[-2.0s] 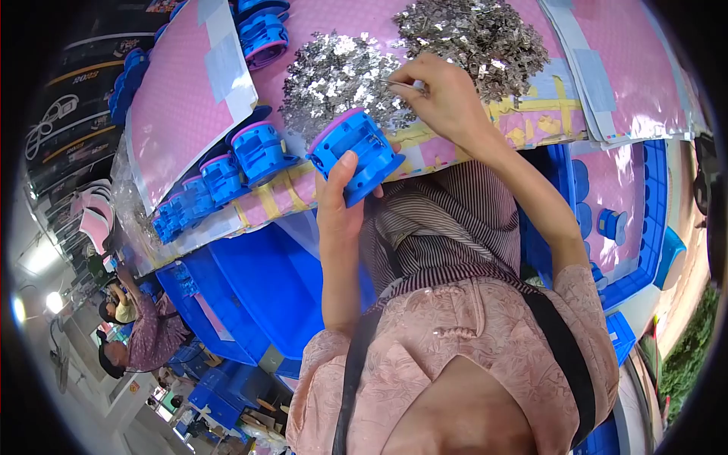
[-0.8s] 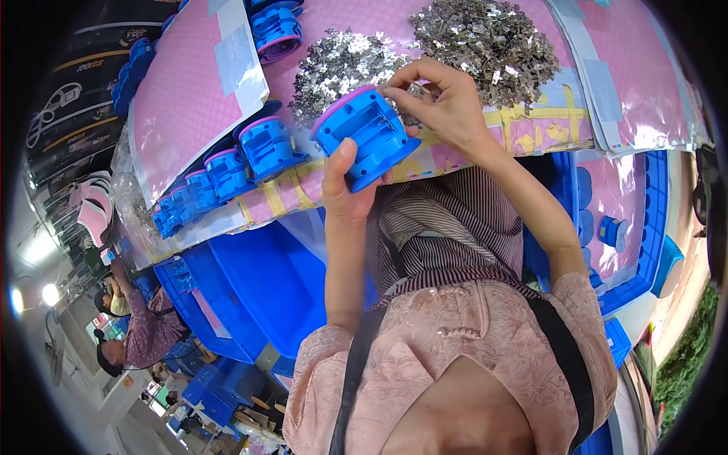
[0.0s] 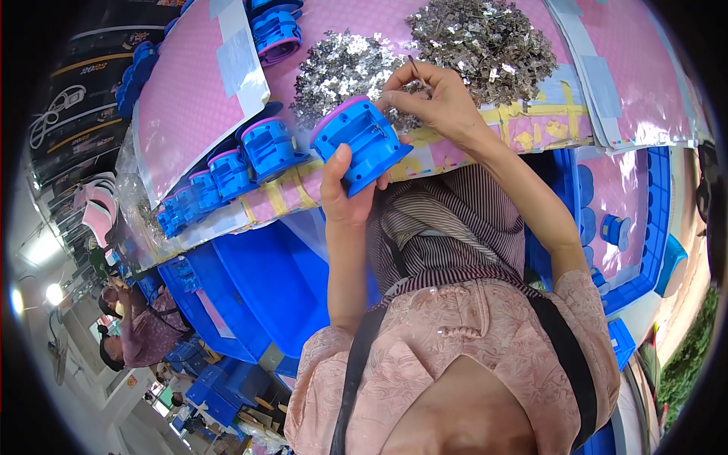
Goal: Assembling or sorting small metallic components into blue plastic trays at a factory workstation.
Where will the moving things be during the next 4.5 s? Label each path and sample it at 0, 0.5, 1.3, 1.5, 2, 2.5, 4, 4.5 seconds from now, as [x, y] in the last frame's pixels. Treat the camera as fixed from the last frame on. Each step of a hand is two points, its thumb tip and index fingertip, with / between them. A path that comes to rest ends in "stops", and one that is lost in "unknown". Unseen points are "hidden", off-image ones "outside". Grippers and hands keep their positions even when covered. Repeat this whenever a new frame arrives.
blue plastic housing with pink rim: [359, 144] [360, 143] [371, 151] [376, 147] [271, 93] [170, 36] hidden hidden
thin metal pick tool: [416, 73] [428, 87] [432, 93] [430, 112] hidden hidden [642, 227] hidden
left hand: [335, 146]/[367, 108] [357, 140]/[353, 114] [379, 148]/[361, 115] [398, 144]/[358, 114] [244, 101]/[274, 72] [153, 36]/[149, 59] [319, 86]/[322, 67] [472, 164]/[475, 149]
right hand: [388, 98]/[388, 93] [382, 104]/[369, 92] [390, 122]/[391, 114] [400, 119]/[400, 107] [429, 103]/[415, 100] [382, 128]/[378, 133] [642, 231]/[642, 241] [617, 226]/[635, 226]

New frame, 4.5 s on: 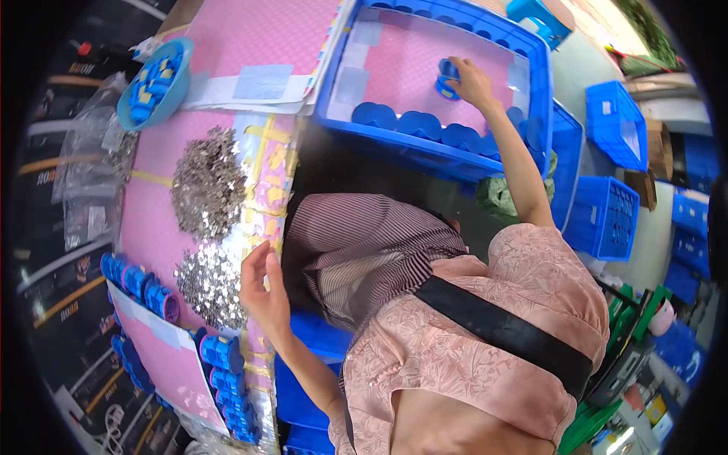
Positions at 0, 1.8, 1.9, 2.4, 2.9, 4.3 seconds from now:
blue plastic housing with pink rim: [450, 78] [245, 265] [244, 275] [237, 281] [229, 292] [248, 292]
thin metal pick tool: hidden [146, 82] [154, 104] [241, 260] [237, 272] [241, 306]
small blue cover with tape: hidden [153, 83] [139, 100] [229, 283] hidden hidden
left hand: [268, 257]/[264, 245] [208, 289]/[218, 254] [208, 295]/[216, 263] [199, 297]/[211, 273] [199, 304]/[203, 300] [216, 337]/[235, 280]
right hand: [444, 78]/[451, 54] [146, 90]/[162, 78] [133, 115]/[152, 101] [236, 284]/[254, 268] [223, 277]/[217, 271] [251, 315]/[193, 293]

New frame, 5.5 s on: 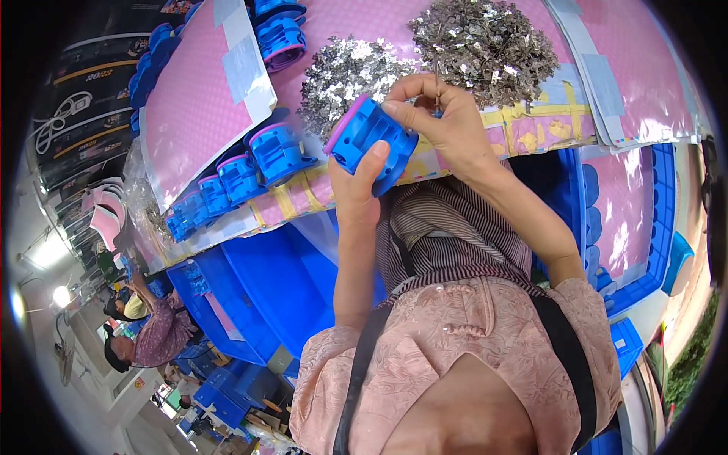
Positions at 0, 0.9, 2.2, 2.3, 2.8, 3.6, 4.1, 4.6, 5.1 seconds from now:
blue plastic housing with pink rim: [371, 144] [386, 164] [397, 164] [399, 164] [399, 163] [401, 156] [181, 18] outside hidden
thin metal pick tool: [437, 89] [427, 176] [459, 105] [467, 107] [475, 149] hidden hidden hidden [634, 221]
small metal contact plate: hidden hidden hidden [454, 97] [424, 143] hidden hidden hidden hidden
left hand: [384, 144]/[369, 112] [389, 172]/[377, 127] [361, 148]/[407, 131] [366, 145]/[405, 131] [385, 150]/[396, 132] [407, 155]/[391, 129] [169, 20]/[174, 35] outside/[179, 7] outside
right hand: [390, 113]/[393, 106] [402, 189]/[390, 105] [453, 107]/[457, 101] [460, 100]/[465, 91] [440, 150]/[435, 140] [430, 145]/[428, 133] [418, 127]/[418, 135] [422, 139]/[421, 141] [634, 221]/[636, 231]

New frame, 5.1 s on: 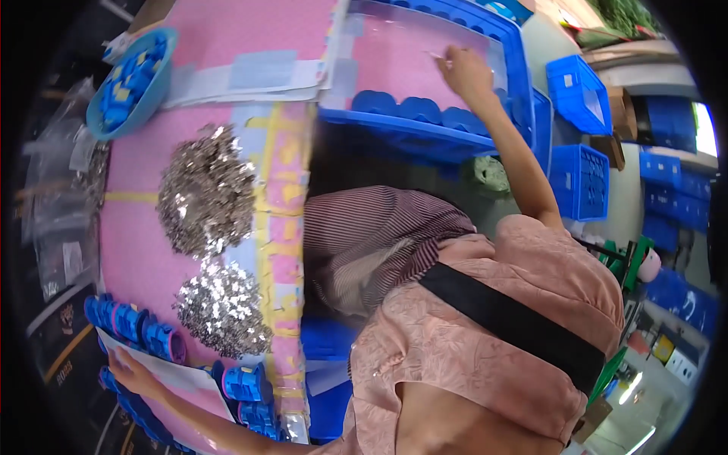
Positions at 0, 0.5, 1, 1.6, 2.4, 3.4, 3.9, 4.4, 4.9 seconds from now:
blue plastic housing with pink rim: hidden [491, 111] [328, 207] [268, 293] [264, 289] [246, 322] [239, 317] [262, 325] [271, 322]
thin metal pick tool: [438, 58] [502, 81] [447, 107] [233, 253] [106, 102] [272, 281] [274, 291] [276, 304] [234, 223]
small blue cover with tape: hidden hidden hidden hidden [111, 102] [190, 235] [242, 289] hidden hidden
left hand: [116, 345]/[110, 349] [247, 276]/[239, 264] [397, 231]/[254, 216] [244, 327]/[250, 265] [237, 317]/[237, 282] [230, 325]/[224, 326] [225, 346]/[221, 318] [235, 348]/[234, 305] [230, 344]/[249, 289]
right hand: [437, 58]/[450, 57] [493, 97]/[505, 91] [337, 164]/[329, 159] [261, 235]/[220, 264] [100, 122]/[112, 95] [260, 288]/[249, 286] [248, 274]/[242, 278] [297, 341]/[218, 305] [299, 338]/[233, 292]

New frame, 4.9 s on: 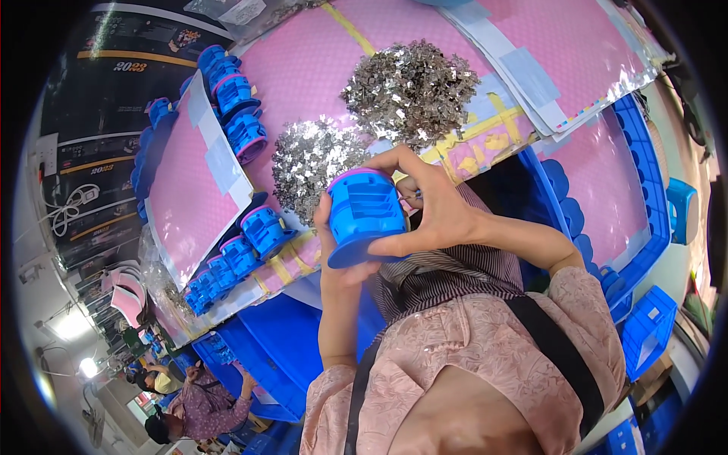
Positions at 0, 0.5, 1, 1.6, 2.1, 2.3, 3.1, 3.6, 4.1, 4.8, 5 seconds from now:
blue plastic housing with pink rim: [366, 216] [397, 171] [375, 207] [359, 191] [345, 207] [334, 216] [293, 218] [290, 216] [298, 216] [306, 213] [308, 213]
thin metal pick tool: [423, 131] [443, 76] [455, 40] [429, 172] [419, 186] [397, 175] [333, 145] [342, 125] [349, 164] [351, 140] [353, 150]
small metal contact plate: hidden hidden hidden [385, 159] [376, 188] hidden hidden hidden hidden hidden hidden
left hand: [309, 194]/[370, 178] [297, 204]/[363, 200] [334, 214]/[385, 171] [358, 192]/[360, 164] [362, 211]/[344, 173] [344, 218]/[341, 186] [299, 209]/[313, 181] [295, 217]/[308, 175] [288, 220]/[312, 181] [331, 201]/[318, 180] [348, 198]/[303, 185]
right hand: [379, 250]/[372, 167] [408, 210]/[409, 126] [454, 50]/[461, 45] [398, 171]/[389, 158] [390, 185]/[380, 179] [368, 197]/[364, 195] [332, 148]/[331, 139] [332, 158]/[336, 158] [332, 172]/[330, 167] [332, 176]/[335, 172] [337, 178]/[336, 169]

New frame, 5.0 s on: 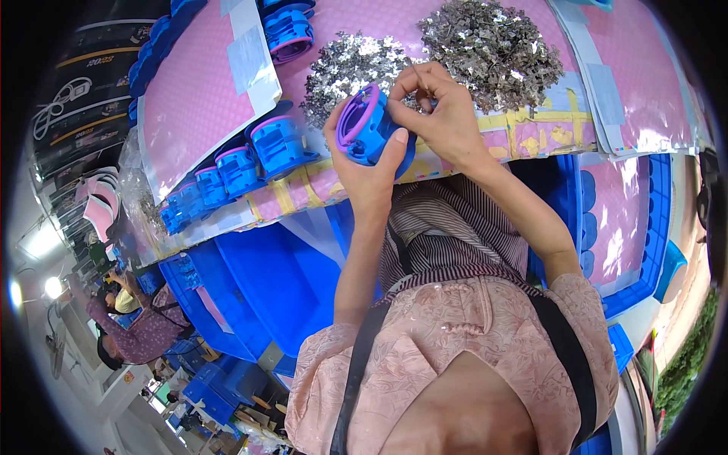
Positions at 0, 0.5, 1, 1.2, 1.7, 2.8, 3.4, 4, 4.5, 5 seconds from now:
blue plastic housing with pink rim: [373, 132] [371, 144] [335, 129] [222, 16] outside outside stops
blue plastic housing with pink rim: hidden hidden hidden hidden hidden [586, 292] [625, 215] [475, 151] [474, 132] [454, 129]
thin metal pick tool: [422, 83] [431, 126] [432, 107] [432, 99] [449, 134] hidden [644, 246] [534, 111] [572, 19] outside
left hand: [404, 133]/[348, 103] [379, 145]/[361, 111] [311, 120]/[336, 96] [202, 18]/[219, 18] outside [361, 47]/[353, 23] [520, 186]/[522, 146] [449, 126]/[488, 113] [419, 91]/[474, 98] [430, 111]/[458, 106]
right hand: [393, 106]/[395, 96] [402, 157]/[389, 92] [397, 177]/[382, 67] [418, 113]/[416, 99] [424, 115]/[424, 106] [594, 292]/[598, 297] [637, 230]/[637, 224] [530, 133]/[521, 97] [495, 152]/[501, 118] outside

